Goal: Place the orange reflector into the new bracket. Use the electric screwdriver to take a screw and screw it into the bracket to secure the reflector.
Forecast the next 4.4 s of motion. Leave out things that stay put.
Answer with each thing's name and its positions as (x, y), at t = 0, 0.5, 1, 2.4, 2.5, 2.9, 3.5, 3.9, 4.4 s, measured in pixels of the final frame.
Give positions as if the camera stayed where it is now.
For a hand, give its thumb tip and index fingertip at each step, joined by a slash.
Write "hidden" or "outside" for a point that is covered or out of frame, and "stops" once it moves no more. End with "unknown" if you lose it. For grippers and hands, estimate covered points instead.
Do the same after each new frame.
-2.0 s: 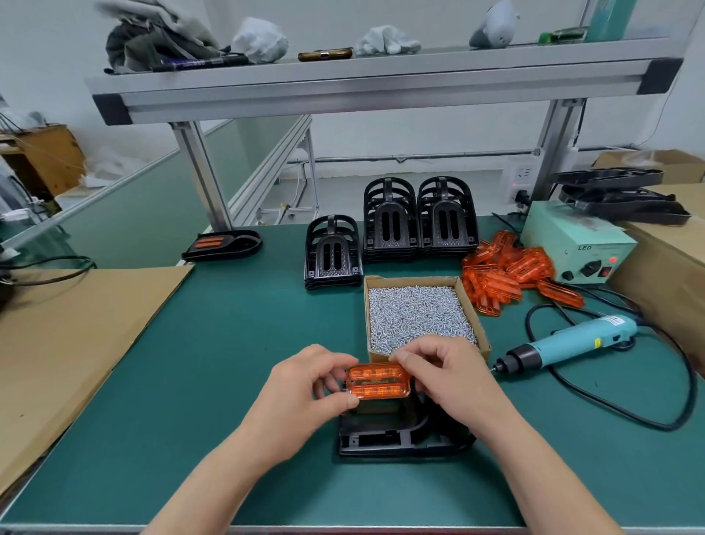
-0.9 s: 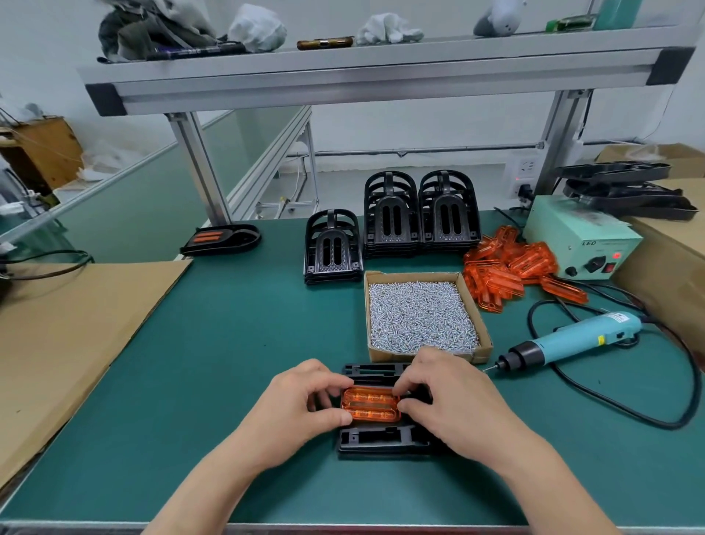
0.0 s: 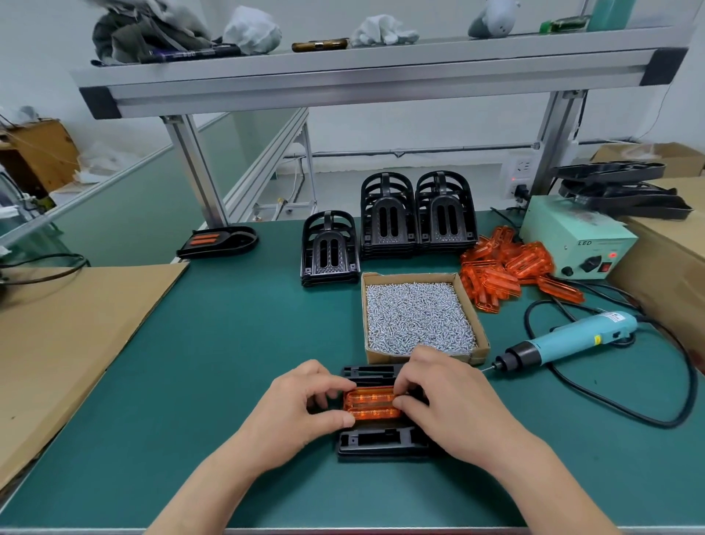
orange reflector: (372, 403) (375, 408) (388, 409) stops
teal electric screwdriver: (569, 340) (569, 340) (569, 340) (583, 330) (587, 324) (586, 316) (526, 276) (533, 265) (522, 268)
left hand: (352, 417)/(359, 385) (366, 408)/(381, 381) (385, 409)/(386, 408) (401, 330)/(402, 322) (397, 326)/(397, 326) (390, 320)/(395, 329) (389, 330)/(398, 327) (389, 346)/(391, 338) (391, 347)/(391, 336)
right hand: (389, 389)/(393, 390) (392, 393)/(395, 393) (503, 316)/(495, 321) (575, 309)/(635, 328) (583, 304)/(596, 317) (583, 285)/(570, 296) (485, 257)/(504, 255) (501, 236)/(516, 249) (491, 240)/(507, 253)

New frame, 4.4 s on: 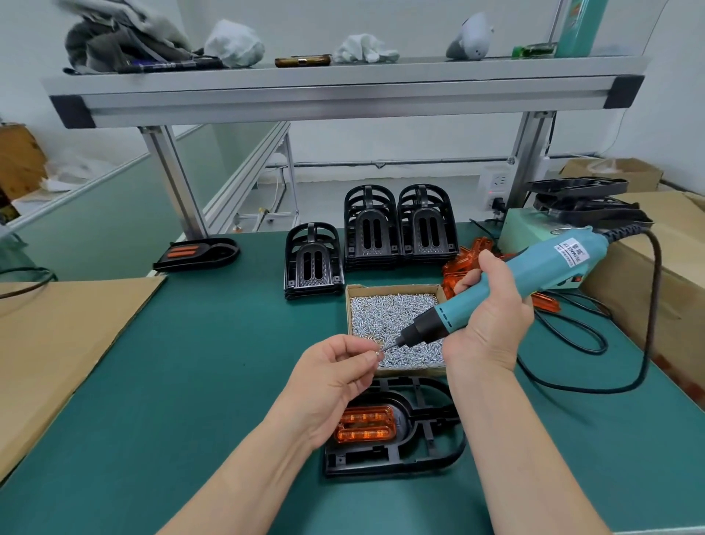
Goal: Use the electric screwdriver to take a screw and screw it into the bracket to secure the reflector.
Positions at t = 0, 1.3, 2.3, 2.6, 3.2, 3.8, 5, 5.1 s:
teal electric screwdriver: (506, 283) (511, 296) (477, 311) (461, 309) (428, 307) (535, 313) (545, 338) (545, 339)
small silver screw: (382, 351) (388, 355) (396, 424) hidden hidden hidden hidden hidden
left hand: (377, 360)/(377, 350) (380, 358)/(396, 324) (377, 434)/(382, 422) (377, 433)/(381, 422) (392, 466)/(380, 422) (393, 465)/(382, 421) (385, 355)/(392, 356) (386, 354)/(393, 356)
right hand: (473, 253)/(489, 265) (480, 261)/(494, 270) (420, 297)/(429, 300) (403, 301)/(409, 309) (376, 306)/(392, 320) (517, 271)/(512, 287) (530, 306)/(524, 319) (530, 306)/(524, 319)

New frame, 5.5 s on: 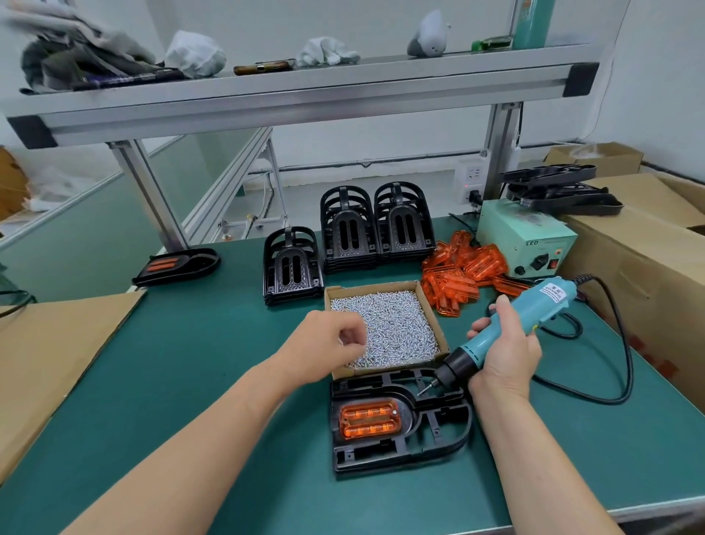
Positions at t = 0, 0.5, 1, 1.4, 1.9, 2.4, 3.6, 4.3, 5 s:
teal electric screwdriver: (509, 329) (509, 311) (475, 297) (467, 296) (462, 302) (455, 310) (393, 299) (352, 291) (347, 294)
small silver screw: hidden (362, 363) (361, 386) (353, 388) (352, 383) (341, 391) hidden hidden hidden
left hand: (358, 348)/(359, 351) (358, 367)/(357, 363) (361, 402)/(356, 390) (354, 398)/(349, 389) (352, 390)/(348, 392) (349, 402)/(326, 368) (373, 478)/(350, 376) (373, 471)/(344, 368) (372, 468)/(341, 375)
right hand: (496, 296)/(495, 308) (488, 275)/(494, 285) (449, 261)/(460, 272) (439, 263)/(450, 278) (440, 269)/(448, 281) (431, 277)/(442, 289) (351, 298)/(361, 309) (312, 304)/(328, 310) (308, 312)/(328, 326)

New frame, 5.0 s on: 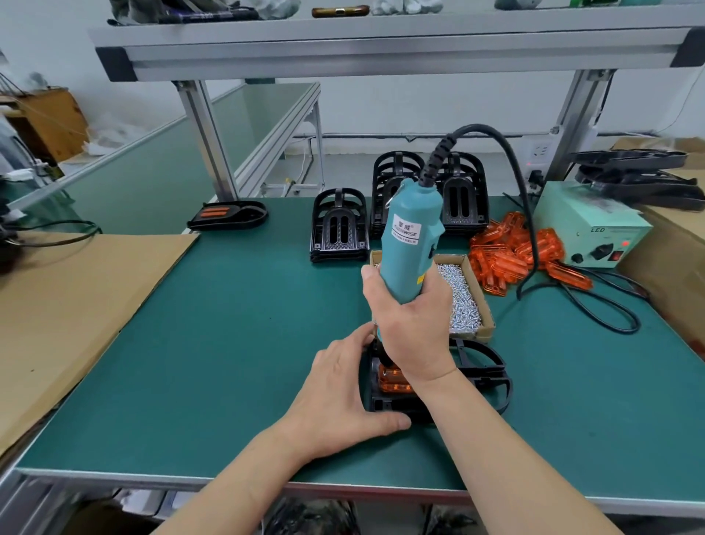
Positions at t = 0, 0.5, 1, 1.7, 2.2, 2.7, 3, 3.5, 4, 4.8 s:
orange reflector: (397, 379) (397, 379) (397, 379) (397, 379) (328, 351) (269, 268) (251, 263) (231, 273) hidden hidden
black plastic bracket: (436, 383) (436, 383) (436, 383) (443, 387) (354, 353) (258, 247) (239, 258) (241, 266) (246, 266) (236, 219)
teal electric screwdriver: (407, 254) (513, 232) (568, 315) (550, 318) stops
left hand: (408, 423)/(385, 334) (408, 424)/(393, 330) (409, 428)/(385, 330) (425, 424)/(409, 405) (330, 392)/(322, 374) (250, 275)/(260, 278) (235, 256)/(251, 264) (223, 260)/(218, 275) (255, 271)/(230, 266) (221, 231)/(227, 214)
right hand: (368, 265)/(384, 283) (464, 213)/(475, 224) (575, 294)/(571, 306) (546, 314)/(533, 335) (525, 314)/(517, 340) (516, 313)/(510, 340) (516, 313)/(508, 338) (514, 311)/(507, 336) (503, 308)/(497, 327) (325, 288)/(341, 303)

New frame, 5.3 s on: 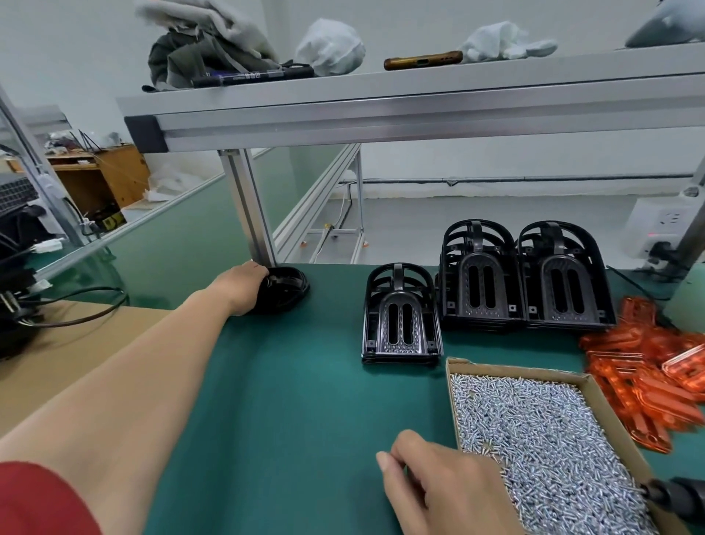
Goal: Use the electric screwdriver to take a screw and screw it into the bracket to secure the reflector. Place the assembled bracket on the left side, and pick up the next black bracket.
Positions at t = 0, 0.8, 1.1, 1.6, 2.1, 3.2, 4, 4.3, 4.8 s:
black plastic bracket: (401, 312) (401, 312) (401, 312) (387, 327) (432, 424) outside outside stops
orange reflector: outside outside outside outside outside outside outside outside (704, 430)
left hand: (252, 291)/(262, 283) (379, 321)/(360, 330) (362, 321)/(359, 328) (342, 342)/(337, 338) (387, 447)/(393, 424) outside outside outside outside
right hand: (382, 461)/(410, 483) (399, 447)/(419, 478) (403, 446)/(425, 476) (409, 448)/(430, 479) (512, 447)/(509, 474) outside outside outside outside

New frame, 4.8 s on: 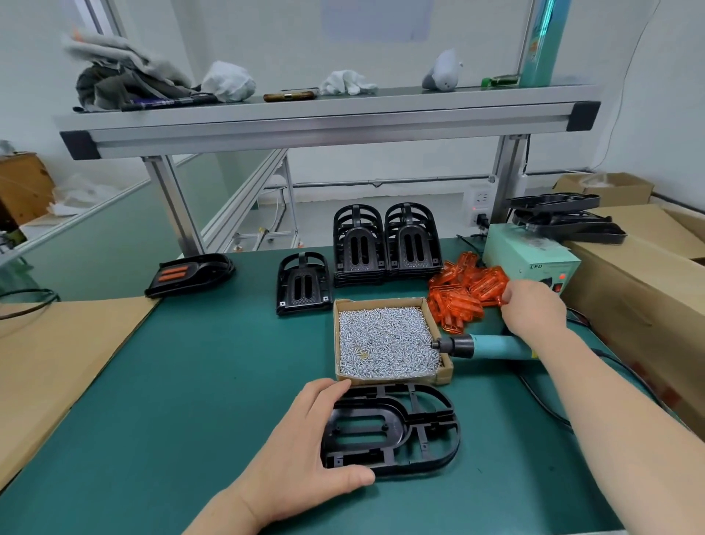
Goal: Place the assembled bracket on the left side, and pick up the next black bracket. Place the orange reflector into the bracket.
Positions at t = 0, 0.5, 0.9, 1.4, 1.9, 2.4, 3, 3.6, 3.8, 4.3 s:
orange reflector: (469, 309) (428, 309) (340, 380) (329, 397) (344, 393) (354, 397) (355, 394) stops
left hand: (372, 474)/(353, 377) (370, 457)/(355, 375) (341, 415)/(328, 361) (331, 410)/(336, 384) (321, 407)/(328, 381) (335, 420)/(337, 388) (334, 411)/(338, 383) (333, 412)/(332, 386) stops
right hand: (515, 303)/(510, 303) (424, 313)/(424, 313) (353, 393)/(349, 394) (344, 404)/(334, 407) (354, 399)/(350, 377) (370, 404)/(360, 370) (371, 398)/(362, 374) (368, 399)/(368, 376) (369, 402)/(368, 375) (369, 405)/(370, 370)

